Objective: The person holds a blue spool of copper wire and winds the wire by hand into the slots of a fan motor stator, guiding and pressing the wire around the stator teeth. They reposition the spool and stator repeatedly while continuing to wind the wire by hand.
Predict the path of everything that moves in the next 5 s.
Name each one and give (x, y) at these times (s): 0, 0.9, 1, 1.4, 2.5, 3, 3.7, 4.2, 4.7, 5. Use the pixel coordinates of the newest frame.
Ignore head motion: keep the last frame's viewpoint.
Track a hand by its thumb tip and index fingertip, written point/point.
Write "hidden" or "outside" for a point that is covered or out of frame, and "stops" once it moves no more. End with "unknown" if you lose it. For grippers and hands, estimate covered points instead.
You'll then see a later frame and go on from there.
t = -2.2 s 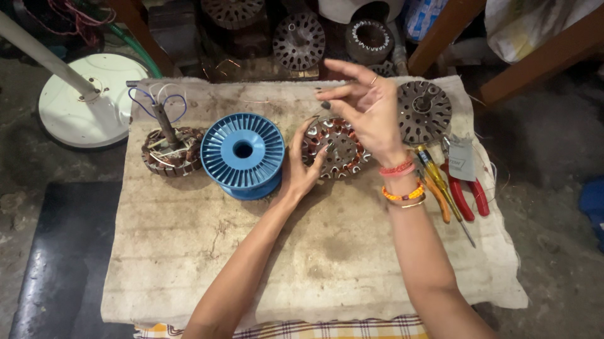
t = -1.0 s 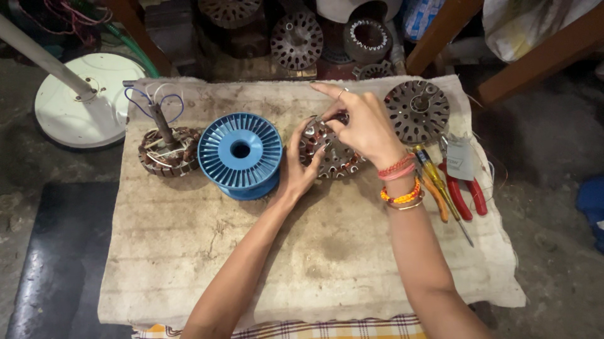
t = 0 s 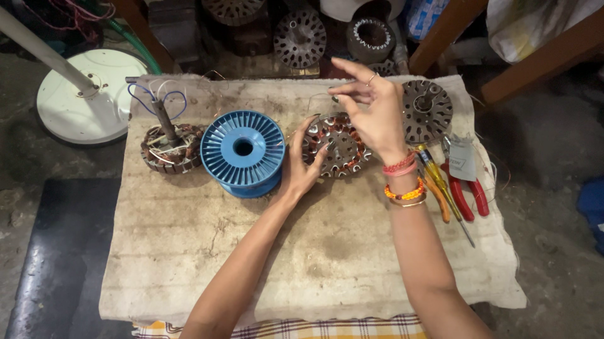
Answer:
thin copper wire: (321, 94) (286, 134) (301, 125) (326, 117) (330, 94) (330, 83) (285, 120) (327, 117) (339, 109) (332, 95)
right hand: (343, 96)/(335, 59) (297, 129)/(280, 99) (311, 124)/(294, 91) (332, 120)/(320, 77) (339, 93)/(336, 61) (344, 87)/(342, 53) (296, 122)/(287, 87) (339, 126)/(330, 65) (347, 110)/(336, 66) (351, 102)/(337, 59)

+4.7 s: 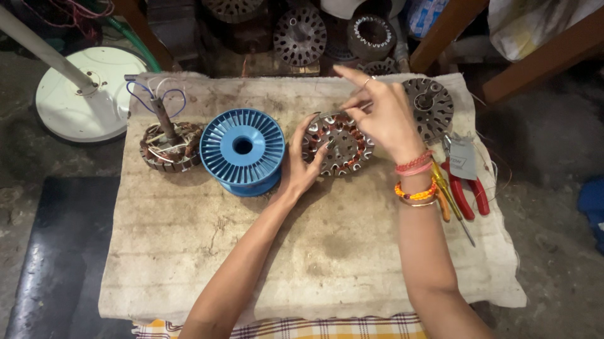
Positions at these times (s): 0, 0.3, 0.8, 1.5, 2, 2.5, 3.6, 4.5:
thin copper wire: (339, 107) (332, 94) (332, 96) (279, 123) (325, 109) (332, 114) (347, 108) (331, 96)
right hand: (347, 109)/(336, 64) (351, 100)/(337, 57) (346, 98)/(338, 54) (297, 124)/(282, 90) (335, 127)/(324, 61) (345, 116)/(324, 74) (358, 109)/(340, 71) (342, 99)/(333, 55)

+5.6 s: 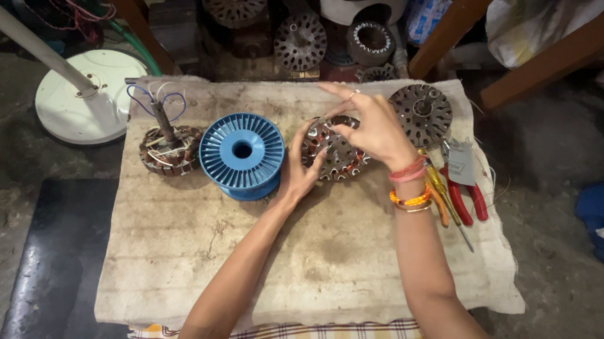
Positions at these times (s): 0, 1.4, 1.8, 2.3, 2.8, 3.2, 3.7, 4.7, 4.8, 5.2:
thin copper wire: (326, 121) (318, 105) (295, 121) (328, 116) (334, 121) (340, 105) (342, 100) (329, 100) (324, 105) (320, 113)
right hand: (333, 128)/(320, 82) (329, 108)/(326, 67) (308, 124)/(302, 81) (336, 131)/(327, 75) (346, 120)/(327, 84) (346, 105)/(336, 69) (350, 99)/(341, 69) (341, 97)/(341, 56) (334, 100)/(333, 60) (324, 135)/(323, 63)

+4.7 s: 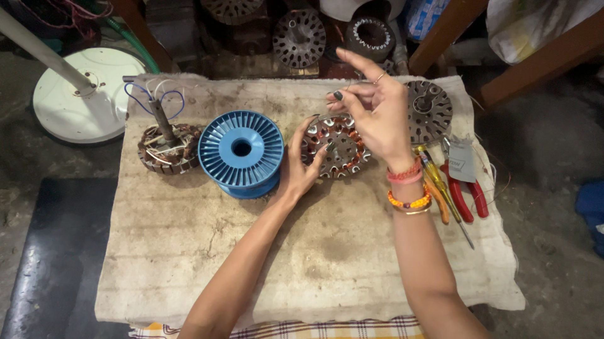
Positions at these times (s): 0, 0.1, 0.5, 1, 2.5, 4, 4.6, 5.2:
thin copper wire: (328, 97) (323, 102) (320, 110) (329, 117) (291, 121) (342, 96) (310, 101) (317, 115)
right hand: (340, 94)/(341, 53) (334, 97)/(333, 56) (324, 132)/(323, 60) (338, 121)/(319, 67) (304, 124)/(295, 76) (350, 95)/(343, 63) (318, 96)/(318, 68) (323, 123)/(315, 67)

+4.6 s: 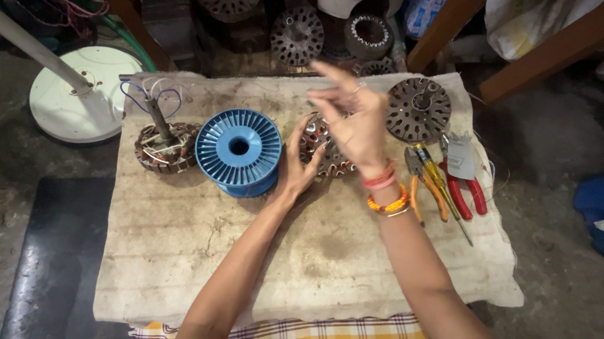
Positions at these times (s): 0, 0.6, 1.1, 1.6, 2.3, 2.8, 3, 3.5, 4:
thin copper wire: (308, 99) (315, 113) (331, 115) (363, 106) (322, 94) (333, 92) (293, 108) (293, 119) (325, 116)
right hand: (316, 94)/(316, 66) (321, 121)/(313, 64) (343, 116)/(324, 75) (350, 103)/(342, 66) (332, 94)/(328, 60) (326, 94)/(326, 63) (303, 110)/(302, 78) (302, 123)/(279, 76) (335, 118)/(316, 79)

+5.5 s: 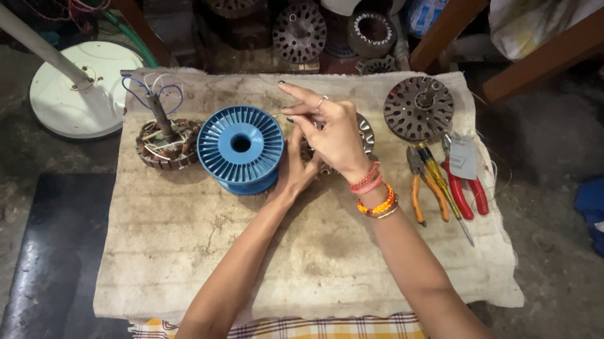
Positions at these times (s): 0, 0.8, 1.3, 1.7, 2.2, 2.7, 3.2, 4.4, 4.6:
thin copper wire: (285, 116) (334, 112) (339, 91) (331, 88) (293, 107) (329, 108) (339, 108) (319, 95) (300, 105)
left hand: (321, 151)/(310, 128) (328, 144)/(312, 112) stops
right hand: (294, 118)/(282, 84) (340, 112)/(326, 76) (345, 89)/(340, 57) (339, 88)/(335, 56) (304, 109)/(300, 72) (340, 125)/(334, 59) (347, 109)/(337, 64) (331, 89)/(333, 49) (308, 105)/(306, 66)

